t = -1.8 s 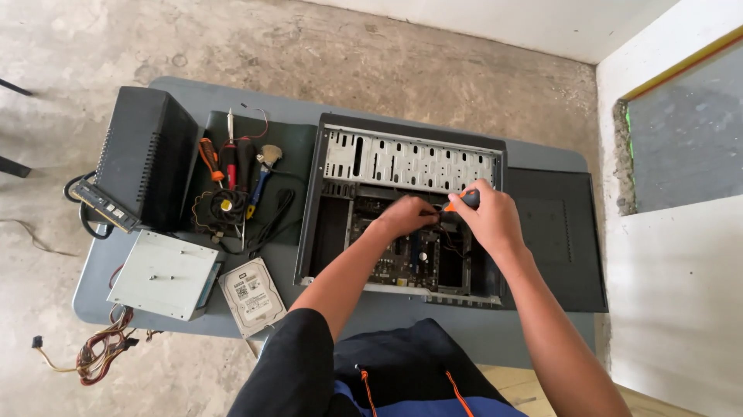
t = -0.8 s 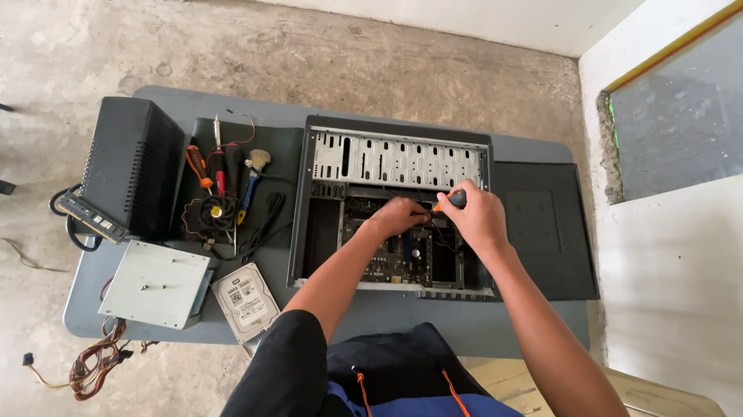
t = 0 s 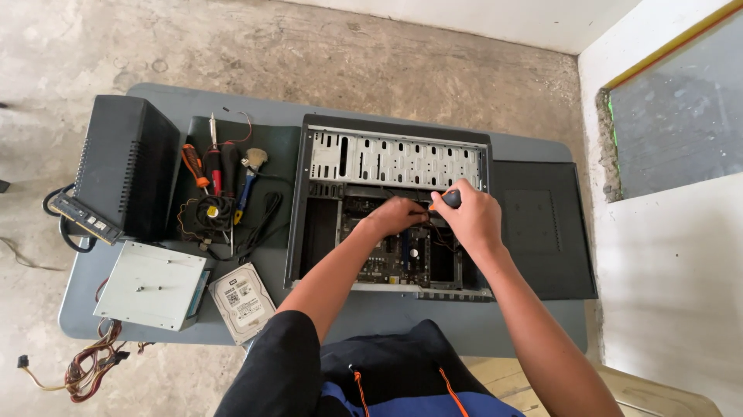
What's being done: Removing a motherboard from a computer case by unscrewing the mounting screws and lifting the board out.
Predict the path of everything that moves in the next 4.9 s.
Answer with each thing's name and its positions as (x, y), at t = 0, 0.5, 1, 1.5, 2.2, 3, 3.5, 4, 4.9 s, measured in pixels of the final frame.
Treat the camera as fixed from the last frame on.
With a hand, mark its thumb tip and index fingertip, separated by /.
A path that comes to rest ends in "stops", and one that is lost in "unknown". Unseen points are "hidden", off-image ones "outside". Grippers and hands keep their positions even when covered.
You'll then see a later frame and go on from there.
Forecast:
left hand: (428, 221)/(426, 216) (424, 219)/(424, 214) (425, 220)/(424, 216) (425, 218)/(425, 214) (426, 220)/(426, 215) (425, 219)/(424, 212) (426, 223)/(426, 215) (433, 225)/(433, 205) (448, 216)/(438, 203)
right hand: (434, 196)/(451, 202) (430, 195)/(447, 204) (434, 194)/(450, 202) (433, 195)/(451, 202) (433, 196)/(453, 203) (436, 199)/(449, 203) (439, 200)/(466, 213) (431, 208)/(447, 211) (444, 194)/(451, 195)

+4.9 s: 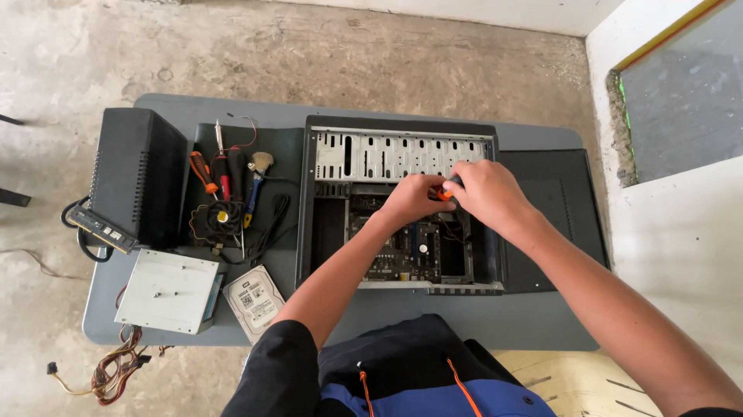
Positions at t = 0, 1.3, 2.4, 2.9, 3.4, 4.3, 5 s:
right hand: (451, 187)/(458, 188) (452, 186)/(453, 179) (461, 183)/(453, 180) (468, 187)/(454, 182) (461, 187)/(454, 180) (454, 189)/(460, 181) (464, 195)/(447, 186)

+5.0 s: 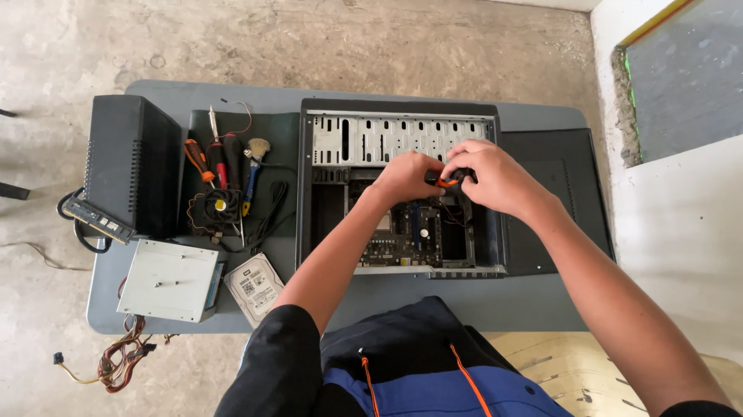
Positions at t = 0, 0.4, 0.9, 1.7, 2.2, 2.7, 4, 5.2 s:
orange and black screwdriver: (443, 181) (441, 175) (446, 177) (446, 174) (451, 185) (450, 184) (516, 185) (439, 217)
left hand: (444, 194)/(435, 181) (449, 194)/(436, 174) (453, 197)/(441, 173) (447, 193)/(442, 175) (354, 217)/(348, 219) (406, 197)/(412, 179) (402, 200)/(406, 193) (358, 235)/(351, 233)
right hand: (465, 178)/(446, 168) (451, 173)/(446, 163) (457, 177)/(451, 170) (455, 180)/(459, 161) (460, 192)/(456, 182) (459, 191)/(455, 175) (521, 219)/(515, 188) (439, 229)/(439, 228)

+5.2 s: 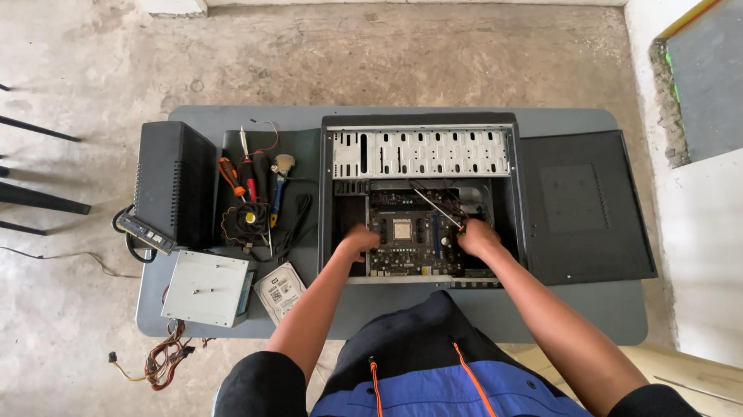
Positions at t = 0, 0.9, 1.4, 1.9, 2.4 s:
orange and black screwdriver: (457, 225) (461, 224) (463, 225) (470, 218) (476, 217)
left hand: (378, 244)/(372, 242) (373, 242)/(371, 239) (379, 244)/(373, 232) (384, 230)/(372, 218) (379, 229)/(369, 214)
right hand: (458, 237)/(459, 236) (457, 238)/(460, 235) (460, 237)/(463, 236) (468, 229)/(466, 231) (478, 232)/(475, 240)

